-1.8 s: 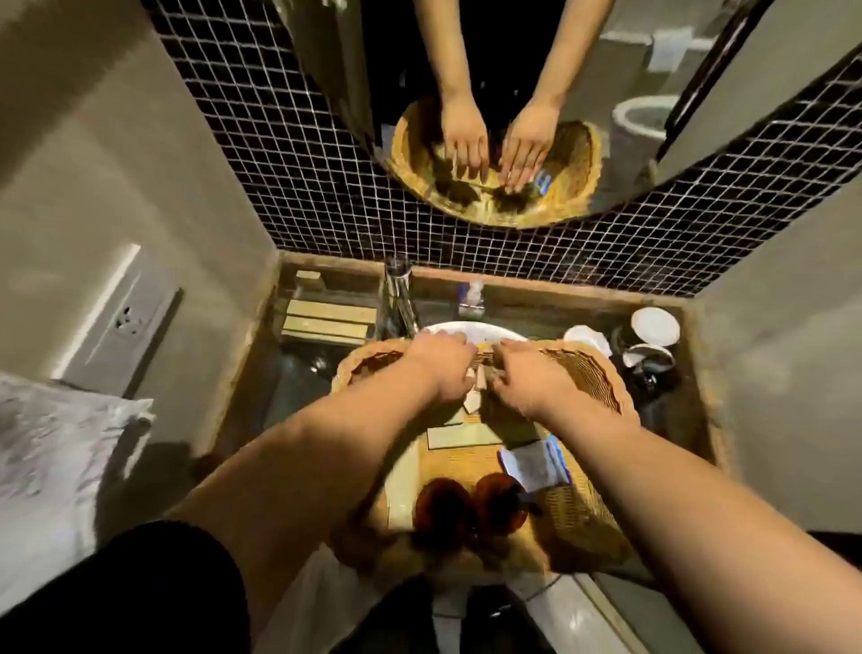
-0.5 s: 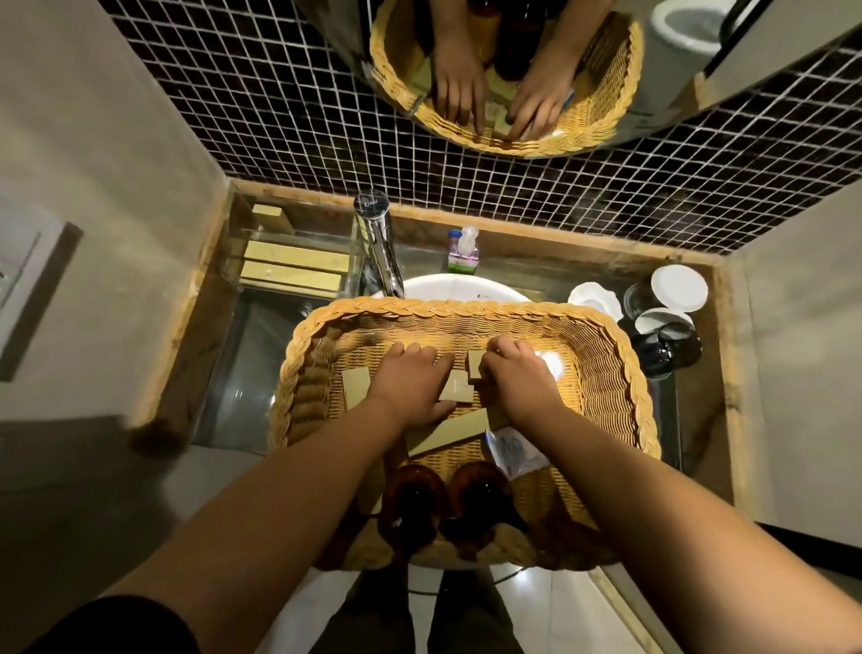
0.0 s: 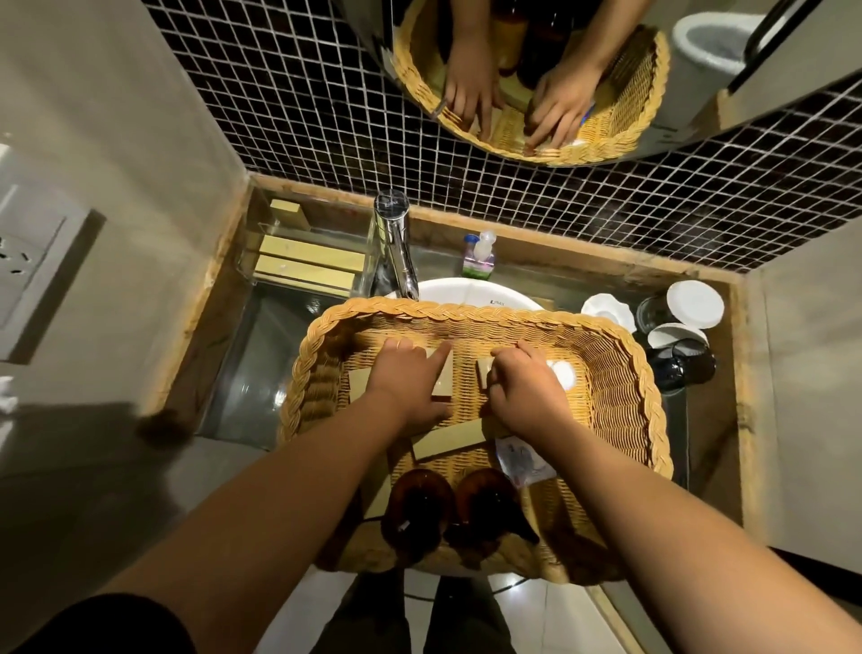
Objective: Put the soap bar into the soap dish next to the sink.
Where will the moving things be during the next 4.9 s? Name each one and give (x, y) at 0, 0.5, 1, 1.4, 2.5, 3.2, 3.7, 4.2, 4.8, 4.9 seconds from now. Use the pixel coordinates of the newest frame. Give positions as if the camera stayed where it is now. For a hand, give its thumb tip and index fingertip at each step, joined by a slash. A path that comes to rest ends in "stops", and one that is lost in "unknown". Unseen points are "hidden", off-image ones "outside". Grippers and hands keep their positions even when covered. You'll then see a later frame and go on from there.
small beige box: (438, 375) (438, 378) (462, 354) (415, 264) hidden hidden hidden hidden hidden hidden
small beige box: (488, 372) (498, 381) (489, 355) (462, 253) (318, 221) (333, 234) (334, 245) (325, 247) (315, 232) (316, 222)
left hand: (459, 400)/(450, 333) (454, 400)/(446, 339) (461, 371)/(473, 319) (424, 294)/(436, 208) (278, 214)/(262, 178) (299, 220)/(283, 192) (298, 230)/(284, 194) (297, 249)/(287, 197) (293, 259)/(277, 199) (291, 259)/(279, 202)
right hand: (495, 384)/(496, 383) (480, 401)/(519, 354) (480, 386)/(495, 322) (452, 301)/(458, 217) (320, 226)/(306, 194) (335, 238)/(321, 206) (338, 249)/(325, 219) (326, 245)/(315, 222) (316, 223)/(309, 209) (315, 215)/(310, 203)

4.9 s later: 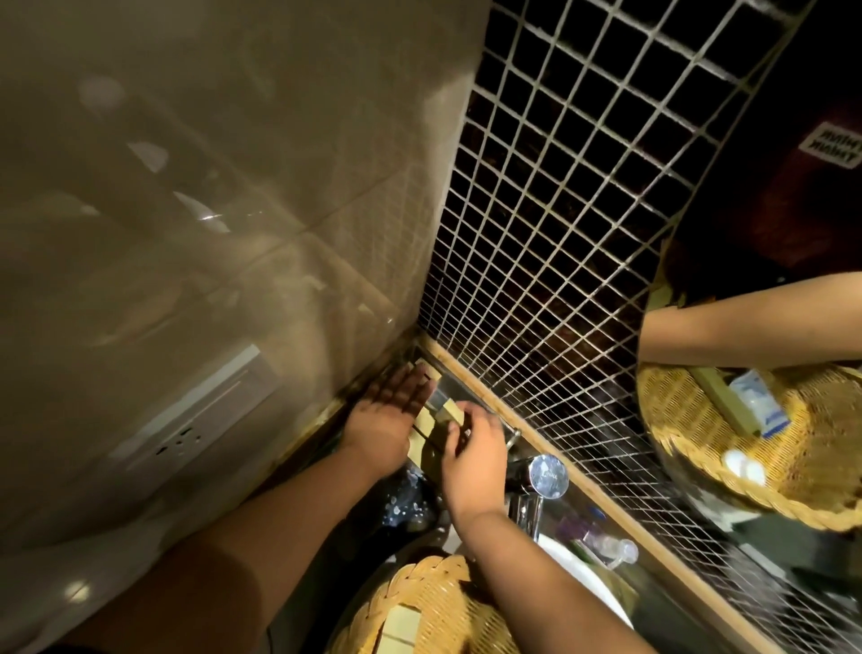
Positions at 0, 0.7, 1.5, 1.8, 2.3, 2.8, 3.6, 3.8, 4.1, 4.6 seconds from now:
small beige box: (453, 415) (444, 402) (437, 391) stops
left hand: (406, 427)/(428, 373) (413, 426)/(430, 376) (401, 450)/(415, 386) (410, 433)/(425, 377) (412, 427)/(420, 372) (421, 420)/(433, 368) (474, 613)/(476, 538) outside/(460, 634) outside outside
right hand: (459, 422)/(460, 401) (437, 428)/(442, 409) (423, 433)/(425, 418) (425, 431)/(435, 425) (428, 430)/(437, 431) (435, 442)/(463, 397) (489, 641)/(523, 554) outside/(523, 648) outside outside

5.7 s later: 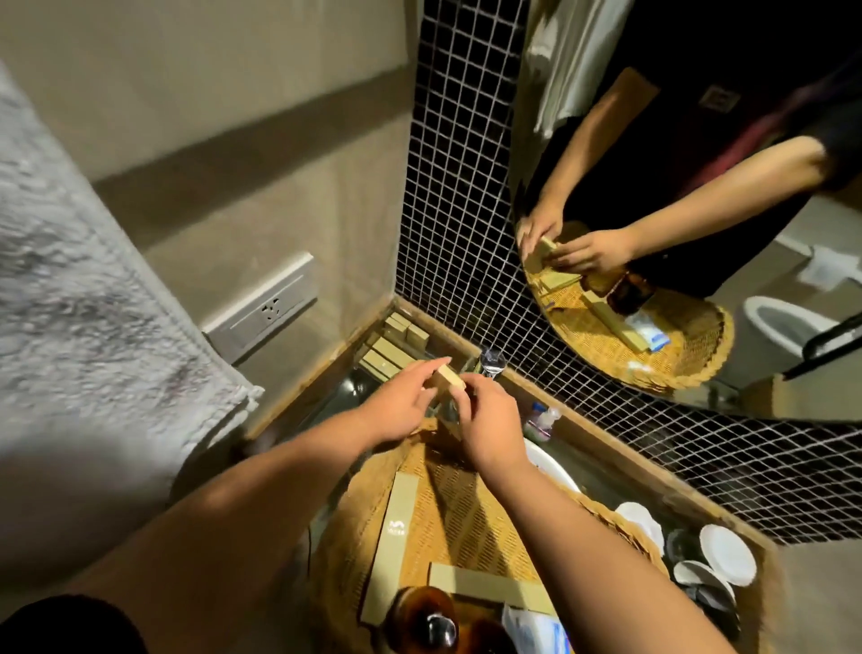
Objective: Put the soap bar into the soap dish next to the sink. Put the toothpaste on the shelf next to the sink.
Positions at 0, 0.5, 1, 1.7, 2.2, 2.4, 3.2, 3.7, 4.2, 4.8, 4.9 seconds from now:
small beige box: (448, 379) (429, 327) (417, 332) stops
white and blue packet: (536, 631) (536, 631) (536, 631) (536, 631) (536, 631) (536, 631) (536, 631) (536, 631) (536, 631) (589, 527) (599, 484)
left hand: (431, 391)/(448, 360) (420, 341)/(428, 303) (406, 353)/(400, 336) (399, 367)/(403, 349) (407, 362)/(406, 339) (402, 361)/(406, 326) (536, 483)/(553, 439) (537, 599)/(558, 562) (520, 627)/(510, 600) (576, 522)/(568, 508) (576, 480)/(560, 471)
right hand: (456, 384)/(453, 381) (439, 335)/(438, 326) (429, 343)/(432, 330) (419, 352)/(417, 335) (407, 358)/(421, 337) (407, 357)/(427, 333) (549, 493)/(566, 460) (553, 624)/(564, 562) outside/(549, 612) (580, 550)/(603, 494) (588, 502)/(630, 453)

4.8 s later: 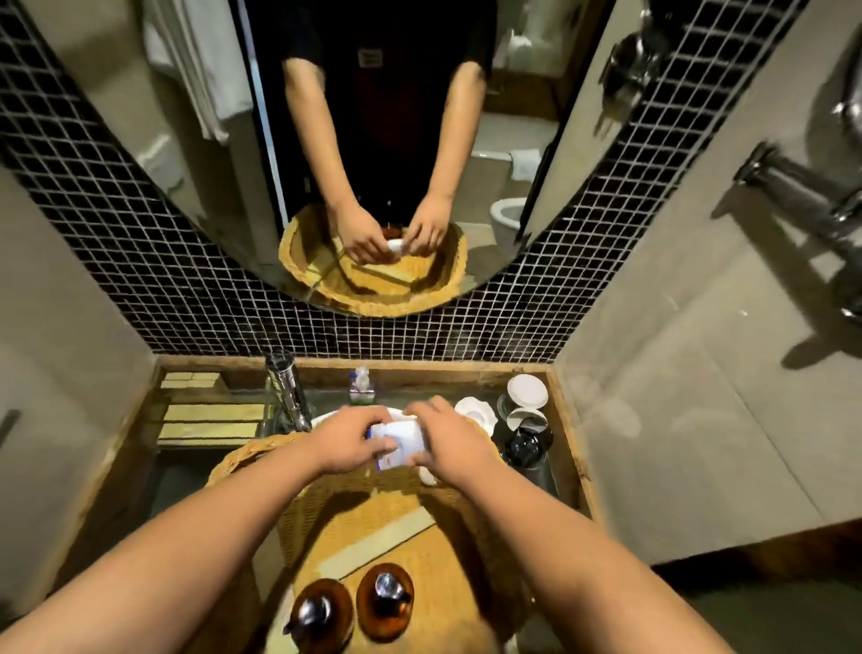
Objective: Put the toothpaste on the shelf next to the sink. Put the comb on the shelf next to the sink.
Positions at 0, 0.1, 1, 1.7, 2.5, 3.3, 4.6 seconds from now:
white and blue packet: (399, 441) (381, 404) (199, 331) (217, 371) hidden (247, 381) (247, 381)
long beige box: (376, 543) (376, 543) (376, 543) (376, 543) (376, 543) (376, 543) (367, 490)
left hand: (397, 443)/(389, 438) (375, 413)/(362, 414) (197, 341)/(201, 320) (200, 378)/(201, 374) (221, 412)/(223, 384) (242, 436)/(241, 387) (344, 499)/(362, 467)
right hand: (408, 461)/(406, 410) (389, 423)/(402, 367) (220, 340)/(206, 324) (233, 375)/(225, 358) (237, 408)/(245, 385) (276, 442)/(269, 388) (391, 496)/(376, 465)

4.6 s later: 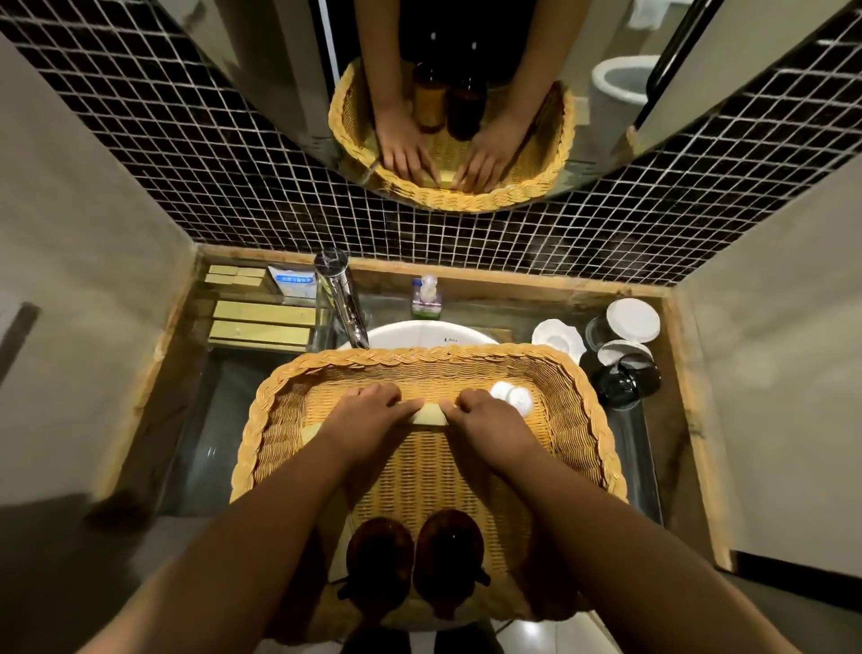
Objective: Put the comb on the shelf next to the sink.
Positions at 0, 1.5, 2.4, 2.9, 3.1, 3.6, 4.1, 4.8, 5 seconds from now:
long beige box: (428, 414) (424, 401) (350, 267) (211, 280) (190, 292) (224, 298) (237, 312) (247, 325) (253, 331)
left hand: (404, 426)/(425, 392) (403, 412)/(409, 371) (312, 305)/(341, 238) (183, 300)/(211, 253) (163, 307)/(183, 263) (216, 332)/(222, 288) (233, 340)/(232, 301) (239, 351)/(237, 307) (246, 355)/(242, 312)
right hand: (457, 429)/(441, 392) (454, 417)/(445, 370) (429, 307)/(368, 259) (285, 303)/(216, 265) (263, 308)/(200, 280) (262, 314)/(233, 286) (277, 321)/(240, 295) (282, 328)/(255, 301) (281, 328)/(265, 307)

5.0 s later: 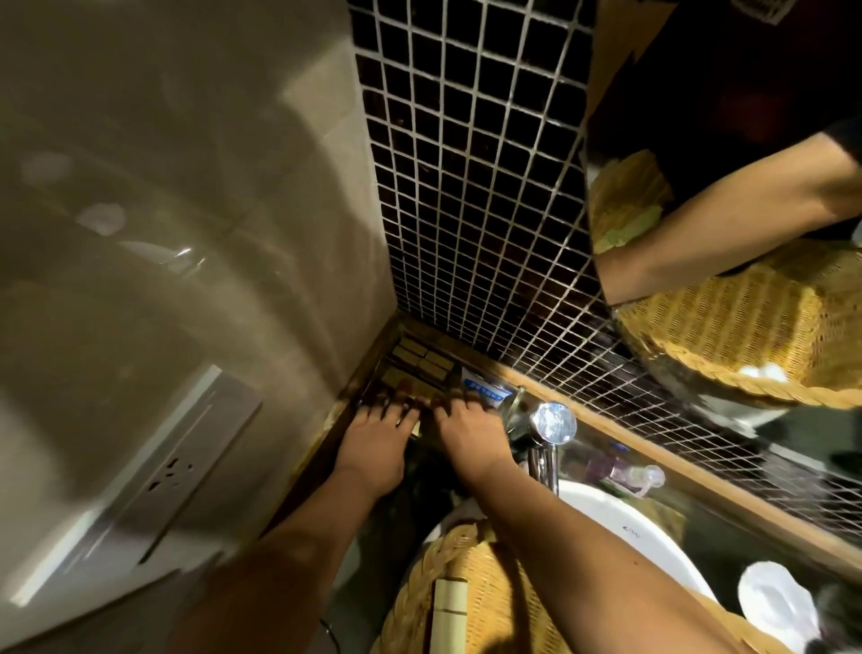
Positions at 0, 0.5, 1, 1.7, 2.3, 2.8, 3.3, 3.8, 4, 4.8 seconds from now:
long beige box: (448, 623) (448, 623) (448, 623) (448, 623) (447, 610) (427, 589) (595, 635) (614, 651) outside (651, 645)
long beige box: hidden hidden hidden hidden hidden hidden hidden (518, 623) (511, 625) (527, 602)
left hand: (403, 450)/(415, 398) (404, 447)/(415, 398) (406, 458)/(416, 397) (526, 586)/(534, 508) outside/(520, 617) outside/(489, 625) outside outside/(568, 633) outside/(559, 629) outside/(597, 616)
right hand: (449, 438)/(440, 405) (442, 428)/(439, 416) (426, 449)/(450, 402) (558, 620)/(584, 519) outside/(628, 614) outside/(621, 645) outside outside outside outside

